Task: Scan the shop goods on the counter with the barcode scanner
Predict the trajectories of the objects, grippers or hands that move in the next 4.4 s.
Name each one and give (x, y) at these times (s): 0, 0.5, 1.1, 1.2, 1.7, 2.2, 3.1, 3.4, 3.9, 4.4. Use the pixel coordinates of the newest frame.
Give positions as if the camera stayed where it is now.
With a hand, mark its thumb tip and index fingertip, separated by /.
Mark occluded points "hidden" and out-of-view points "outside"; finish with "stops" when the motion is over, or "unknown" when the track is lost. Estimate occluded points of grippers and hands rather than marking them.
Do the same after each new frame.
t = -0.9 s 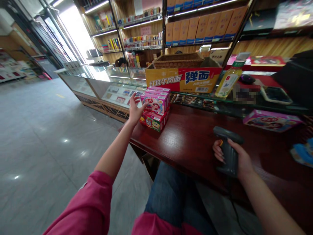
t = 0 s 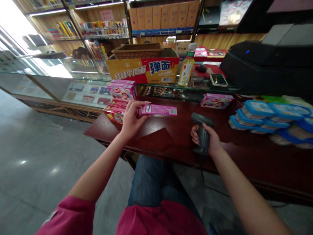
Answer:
dark grey barcode scanner: (203, 133) (223, 137) (228, 138) (229, 137) (231, 135) (198, 139) (182, 134) (186, 134) (230, 136) (223, 135)
pink snack box: (158, 110) (194, 117) (207, 112) (212, 110) (221, 104) stops
pink snack box: (121, 92) (121, 92) (121, 92) (121, 92) (121, 92) (121, 92) (128, 94) (135, 93) (189, 111) (195, 114)
left hand: (149, 114)/(147, 105) (179, 121)/(184, 115) (194, 113)/(193, 105) (200, 111)/(199, 103) (210, 104)/(204, 94) (155, 102)/(157, 93) (125, 98)/(115, 90) (132, 97)/(125, 92) (176, 113)/(179, 108) (178, 117)/(183, 112)
right hand: (202, 124)/(196, 130) (220, 128)/(214, 136) (228, 127)/(218, 132) (229, 127)/(219, 132) (233, 124)/(222, 128) (199, 129)/(192, 134) (180, 125)/(175, 129) (186, 125)/(180, 129) (231, 126)/(224, 133) (220, 126)/(214, 133)

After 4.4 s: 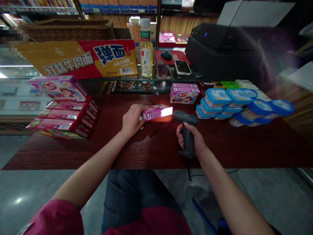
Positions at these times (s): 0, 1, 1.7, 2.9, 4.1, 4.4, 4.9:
dark grey barcode scanner: (187, 133) (196, 132) (151, 140) (172, 137) (203, 137) stops
pink snack box: (158, 113) (187, 99) (186, 95) stops
pink snack box: (60, 89) (60, 89) (60, 91) (141, 115) (185, 103) (184, 102) (188, 102)
left hand: (144, 117)/(147, 110) (179, 104)/(172, 96) (58, 94)/(21, 68) (129, 121)/(132, 115) (176, 103)/(171, 98) (176, 104)/(170, 99) (180, 104)/(173, 99)
right hand: (184, 124)/(180, 131) (196, 120)/(188, 126) (146, 130)/(144, 140) (168, 127)/(166, 135) (200, 126)/(193, 133) stops

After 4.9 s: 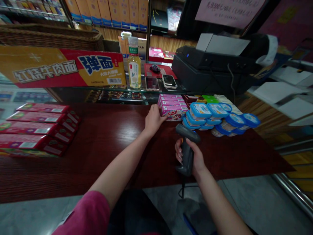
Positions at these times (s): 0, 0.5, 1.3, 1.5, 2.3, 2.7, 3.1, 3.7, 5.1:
dark grey barcode scanner: (187, 150) (186, 150) (138, 165) (138, 167) (157, 154) (160, 155) (191, 150) (189, 151) (122, 160)
red snack box: (27, 146) (27, 146) (21, 151) (49, 150) (116, 133) (117, 133) (167, 95) (174, 89) (174, 86)
red snack box: (30, 129) (30, 129) (30, 129) (30, 129) (30, 129) (30, 129) (30, 129) (30, 129) (46, 135)
left hand: (167, 115)/(161, 111) (166, 120)/(154, 107) (11, 158)/outside (28, 164)/(7, 153) (99, 143)/(97, 135) (104, 142)/(97, 134) (154, 102)/(149, 94) (164, 97)/(160, 87) (39, 143)/(17, 135)
right hand: (185, 139)/(179, 144) (185, 141)/(180, 148) (131, 156)/(131, 162) (131, 156)/(132, 163) (152, 144)/(150, 153) (156, 144)/(151, 151) (187, 139)/(180, 146) (186, 139)/(179, 145) (115, 150)/(115, 158)

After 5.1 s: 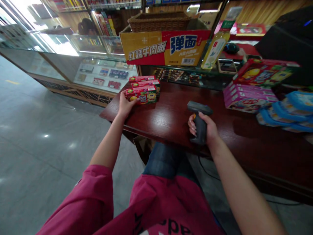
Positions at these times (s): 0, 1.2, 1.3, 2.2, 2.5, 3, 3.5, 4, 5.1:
dark grey barcode scanner: (200, 122) (233, 129) (237, 130) (270, 137) (272, 138) (240, 131) (236, 129) (238, 130) (275, 144)
red snack box: (141, 96) (197, 104) (202, 97) (272, 78) (274, 72) stops
red snack box: (145, 85) (145, 85) (145, 85) (145, 85) (145, 85) (147, 90) (182, 98) (204, 103) (275, 83)
left hand: (138, 100)/(130, 92) (185, 107)/(184, 99) (190, 103)/(187, 94) (254, 81)/(248, 69) (216, 94)/(217, 78) (142, 93)/(128, 85) (169, 105)/(167, 96) (188, 107)/(192, 99) (251, 87)/(249, 76)
right hand: (198, 113)/(192, 121) (234, 118)/(222, 125) (240, 119)/(227, 125) (273, 124)/(256, 129) (276, 126)/(258, 130) (239, 120)/(229, 125) (238, 119)/(227, 126) (238, 119)/(228, 126) (279, 130)/(260, 134)

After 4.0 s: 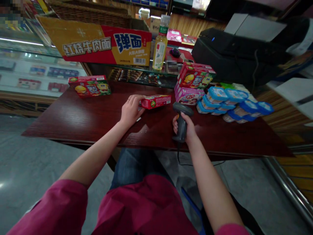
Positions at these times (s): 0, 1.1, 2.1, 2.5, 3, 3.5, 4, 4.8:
dark grey barcode scanner: (182, 122) (205, 127) (179, 123) (163, 121) (180, 123) (184, 124) (194, 125) (215, 132)
red snack box: (156, 102) (199, 82) stops
red snack box: (90, 86) (90, 86) (90, 86) (93, 88) (150, 104) (159, 105) (170, 104) (200, 88)
left hand: (143, 107)/(144, 99) (188, 85)/(184, 76) (87, 92)/(56, 80) (90, 94)/(81, 87) (137, 109)/(138, 103) (146, 110)/(147, 105) (158, 111)/(155, 102) (185, 93)/(180, 84)
right hand: (180, 113)/(175, 120) (205, 117)/(197, 122) (176, 115)/(172, 120) (159, 113)/(156, 120) (177, 115)/(173, 121) (181, 115)/(176, 122) (195, 116)/(187, 120) (218, 122)/(207, 126)

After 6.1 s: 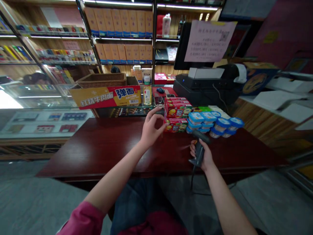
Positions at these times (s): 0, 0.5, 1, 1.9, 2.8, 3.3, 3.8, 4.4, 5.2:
dark grey barcode scanner: (200, 148) (200, 150) (198, 150) (176, 144) (161, 138) (161, 137) (168, 135) (190, 141) (190, 142)
red snack box: (179, 110) (179, 110) (179, 110) (179, 110) (179, 110) (179, 110) (179, 110) (179, 110) (159, 116)
red snack box: (176, 125) (176, 125) (175, 126) (154, 126) (120, 117) (110, 114) (109, 113) (117, 112) (117, 112)
left hand: (167, 123)/(164, 120) (182, 118)/(176, 115) (167, 129)/(162, 120) (144, 131)/(146, 125) (114, 120)/(110, 116) (104, 117)/(102, 113) (102, 120)/(95, 113) (169, 119)/(162, 112) (151, 123)/(147, 115)
right hand: (199, 140)/(194, 143) (199, 140)/(194, 144) (197, 140)/(192, 144) (173, 135)/(171, 143) (155, 130)/(155, 138) (157, 129)/(156, 137) (165, 128)/(163, 136) (189, 133)/(184, 139) (188, 134)/(184, 139)

